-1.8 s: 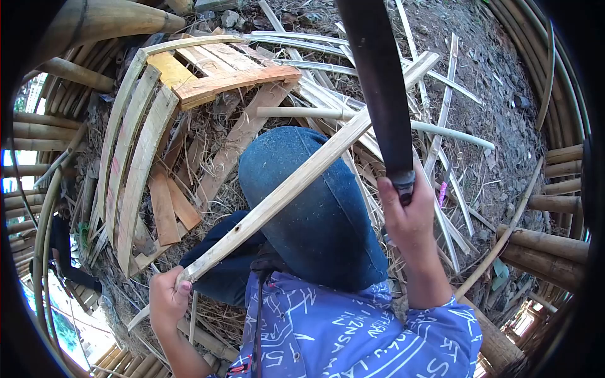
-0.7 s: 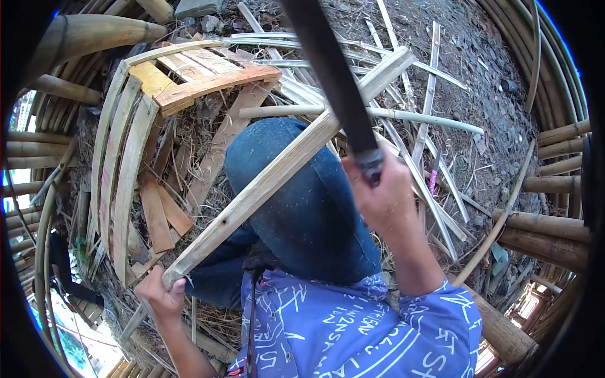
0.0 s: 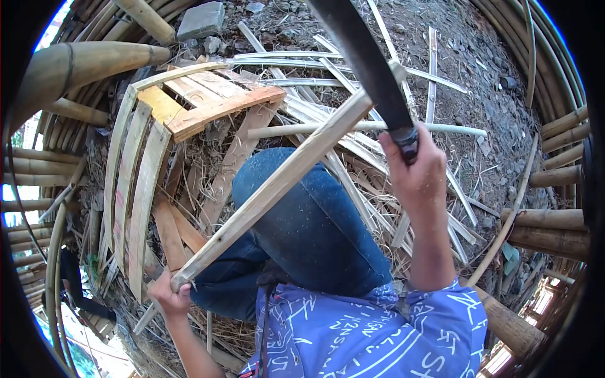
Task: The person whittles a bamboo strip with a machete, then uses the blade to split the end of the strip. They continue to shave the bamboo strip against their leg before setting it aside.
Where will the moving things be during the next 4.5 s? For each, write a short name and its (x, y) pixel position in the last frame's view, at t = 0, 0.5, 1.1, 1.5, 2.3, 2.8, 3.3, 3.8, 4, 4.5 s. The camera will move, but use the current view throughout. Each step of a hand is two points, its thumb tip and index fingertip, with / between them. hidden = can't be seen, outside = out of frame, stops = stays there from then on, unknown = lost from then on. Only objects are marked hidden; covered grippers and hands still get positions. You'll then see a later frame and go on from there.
machete with a dark handle: (372, 68) (354, 84) (289, 98) (263, 122) (319, 97) (300, 77) (222, 168) (232, 173) (243, 172) (251, 130)
flat pale bamboo strip: (272, 189) (268, 181) (249, 169) (246, 176) (246, 185) (228, 207) (269, 215) (264, 215) (260, 221) (239, 210)
left hand: (188, 284)/(172, 284) (176, 282)/(162, 284) (180, 281)/(166, 287) (181, 278)/(164, 285) (188, 272)/(169, 280) (202, 262)/(180, 271) (254, 254)/(228, 261) (264, 241)/(241, 258) (263, 241)/(241, 259) (246, 230)/(231, 249)
right hand: (380, 131)/(400, 139) (362, 156)/(380, 163) (340, 168)/(361, 167) (329, 190)/(351, 183) (344, 160)/(363, 164) (342, 180)/(349, 174) (340, 181)/(350, 165) (333, 167)/(347, 155) (347, 154)/(354, 145) (349, 120)/(355, 116)

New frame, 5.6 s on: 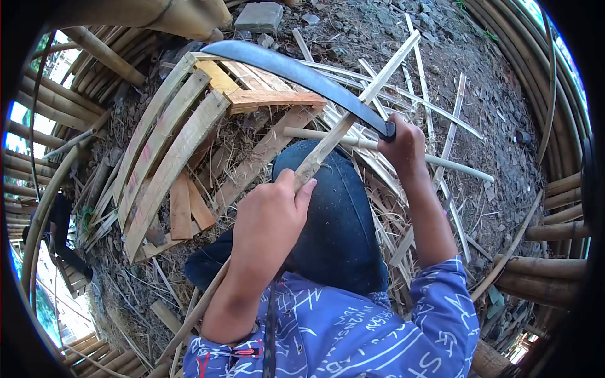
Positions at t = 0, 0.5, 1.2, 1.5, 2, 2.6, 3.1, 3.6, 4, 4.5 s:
machete with a dark handle: (315, 80) (432, 79) (281, 120) (291, 119) (433, 76) (286, 135) (423, 71) (304, 107) (395, 55) (428, 111)
flat pale bamboo strip: (312, 163) (303, 172) (316, 165) (312, 168) (305, 174) (319, 170) (309, 175) (329, 166) (323, 165) (307, 173)
left hand: (310, 179)/(286, 194) (289, 202)/(267, 214) (304, 193)/(282, 204) (304, 194)/(280, 208) (282, 219)/(263, 229) (302, 206)/(281, 218) (283, 216)/(262, 230) (296, 219)/(275, 225) (277, 234)/(253, 245) (238, 265)/(227, 267)
right hand: (383, 130)/(389, 121) (432, 108)/(435, 110) (371, 155)/(382, 144) (372, 145)/(384, 133) (429, 108)/(434, 109) (378, 165)/(387, 156) (422, 109)/(425, 112) (388, 162)/(395, 155) (424, 116)/(424, 115) (412, 150)/(413, 155)

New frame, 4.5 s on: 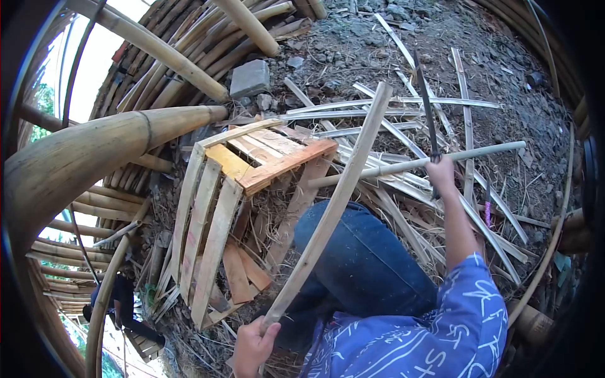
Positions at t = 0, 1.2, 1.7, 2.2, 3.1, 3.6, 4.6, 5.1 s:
machete with a dark handle: (428, 113) (427, 128) (421, 129) (368, 128) (297, 166) (304, 194) (389, 155) (330, 164)
flat pale bamboo strip: (324, 230) (333, 239) (332, 241) (327, 242) (315, 266) (332, 271) (350, 253) (347, 255)
left hand: (278, 321)/(272, 323) (298, 314)/(286, 323) (296, 309)/(287, 317) (295, 306)/(286, 315) (296, 306)/(287, 316) (320, 297)/(300, 311) (324, 296)/(302, 311) (325, 301)/(303, 314)
right hand: (428, 160)/(431, 165) (404, 190)/(408, 191) (400, 197)/(409, 196) (386, 220)/(393, 208) (379, 226)/(377, 210) (391, 222)/(397, 215) (415, 200)/(419, 196) (408, 188)/(412, 185)

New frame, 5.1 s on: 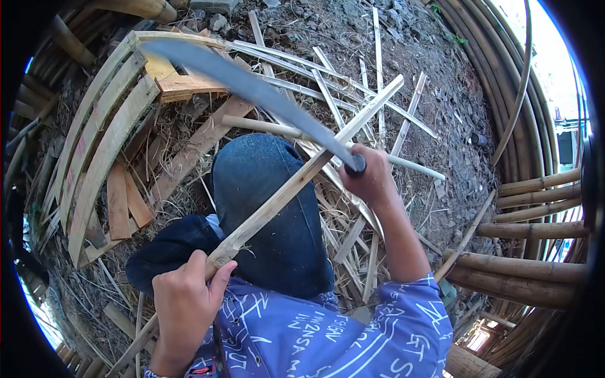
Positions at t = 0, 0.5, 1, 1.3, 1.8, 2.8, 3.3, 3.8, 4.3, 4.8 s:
machete with a dark handle: (272, 101) (398, 90) (401, 171) (435, 154) (455, 147) (467, 150) (331, 89) (299, 91) (345, 80) (378, 117)
flat pale bamboo strip: (269, 210) (262, 210) (272, 195) (263, 186) (273, 178) (266, 177) (283, 195) (269, 210) (265, 208) (244, 190)
left hand: (234, 262)/(204, 275) (221, 257)/(188, 270) (221, 253)/(195, 265) (210, 248)/(185, 258) (183, 255)/(163, 259) (180, 258)/(162, 259) (197, 262)/(172, 261) (193, 286)/(164, 295) (189, 288)/(159, 299) (155, 296)/(137, 289)
right hand: (345, 160)/(350, 160) (377, 162)/(380, 157) (388, 184)/(391, 193) (405, 211)/(401, 199) (419, 182)/(421, 179) (423, 204)/(428, 195) (377, 183)/(393, 167) (359, 162)/(363, 158) (372, 151)/(374, 150) (383, 156)/(384, 156)

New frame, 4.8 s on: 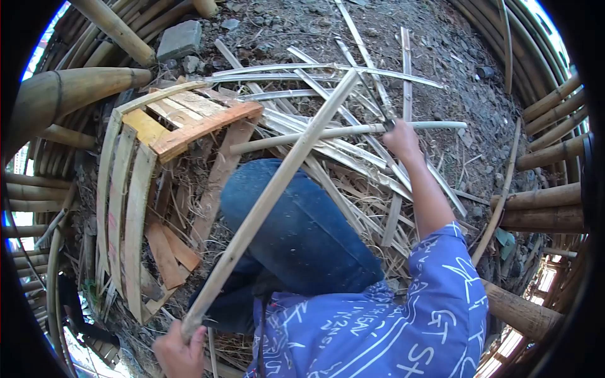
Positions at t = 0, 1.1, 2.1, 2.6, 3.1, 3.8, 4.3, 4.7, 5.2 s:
machete with a dark handle: (371, 93) (225, 188) (255, 136) (272, 125) (386, 92) (245, 149) (400, 97) (270, 106) (268, 108)
flat pale bamboo strip: (257, 215) (252, 228) (256, 227) (258, 222) (253, 242) (249, 238) (231, 239) (237, 224) (259, 235)
left hand: (202, 327)/(188, 326) (201, 333)/(181, 343) (192, 340)/(185, 350) (192, 345)/(183, 342) (181, 353)/(176, 351) (188, 361)/(173, 361) (183, 371)/(165, 366) (179, 350)/(176, 348) (183, 352)/(175, 341)
right hand: (390, 129)/(392, 128) (331, 193)/(339, 174) (356, 147)/(365, 133) (370, 129)/(378, 124) (397, 141)/(401, 140) (349, 160)/(356, 147) (412, 131)/(413, 130) (347, 171)/(352, 163) (354, 147)/(359, 138)

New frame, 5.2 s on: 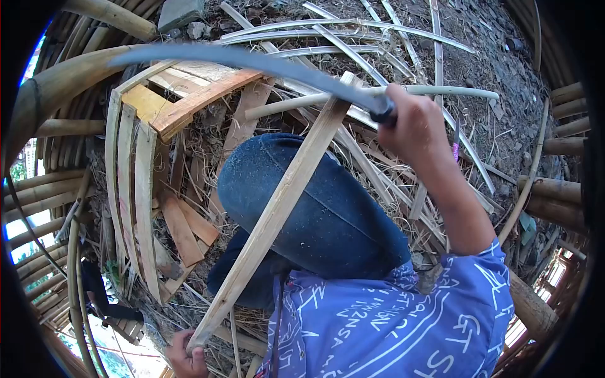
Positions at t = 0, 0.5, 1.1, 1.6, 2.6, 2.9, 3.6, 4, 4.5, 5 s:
machete with a dark handle: (279, 67) (246, 138) (351, 43) (364, 64) (315, 33) (235, 195) (336, 11) (259, 148) (254, 143) (286, 23)
flat pale bamboo strip: (276, 212) (281, 207) (277, 204) (268, 177) (291, 182) (293, 159) (286, 183) (295, 186) (295, 181) (289, 189)
left hand: (197, 343)/(189, 329) (206, 343)/(200, 335) (212, 349)/(211, 346) (219, 320)/(228, 326) (231, 317)/(235, 302) (228, 306)/(249, 316) (232, 315)/(261, 332) (239, 325)/(260, 334) (240, 328)/(262, 344) (238, 332)/(261, 349)
right hand: (386, 113)/(391, 102) (374, 161)/(379, 146) (399, 91)/(401, 86) (391, 139)/(397, 131) (385, 106)/(390, 99) (359, 176)/(368, 155) (412, 65)/(413, 63) (384, 137)/(393, 119) (381, 113)/(389, 94) (404, 59)/(407, 51)

